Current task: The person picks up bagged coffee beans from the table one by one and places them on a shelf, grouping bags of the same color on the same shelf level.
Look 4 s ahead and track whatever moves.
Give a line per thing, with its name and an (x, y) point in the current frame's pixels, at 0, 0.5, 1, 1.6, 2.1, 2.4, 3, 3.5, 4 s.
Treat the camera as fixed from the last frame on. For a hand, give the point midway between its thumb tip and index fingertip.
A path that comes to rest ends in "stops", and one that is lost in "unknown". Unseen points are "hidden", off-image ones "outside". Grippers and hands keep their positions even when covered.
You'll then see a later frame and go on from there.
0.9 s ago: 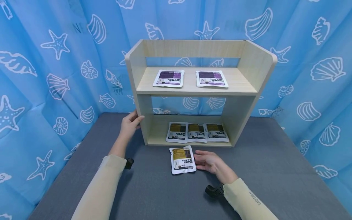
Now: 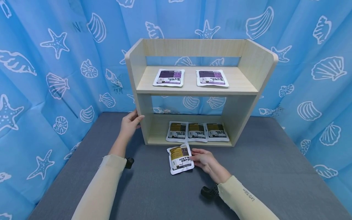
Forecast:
white and yellow coffee bag: (180, 158) (180, 156) (178, 152) (176, 147) (175, 143) (173, 139) (172, 135) (168, 133) (162, 132)
right hand: (195, 154) (194, 153) (192, 148) (190, 144) (189, 139) (188, 137) (185, 133) (182, 132) (176, 128)

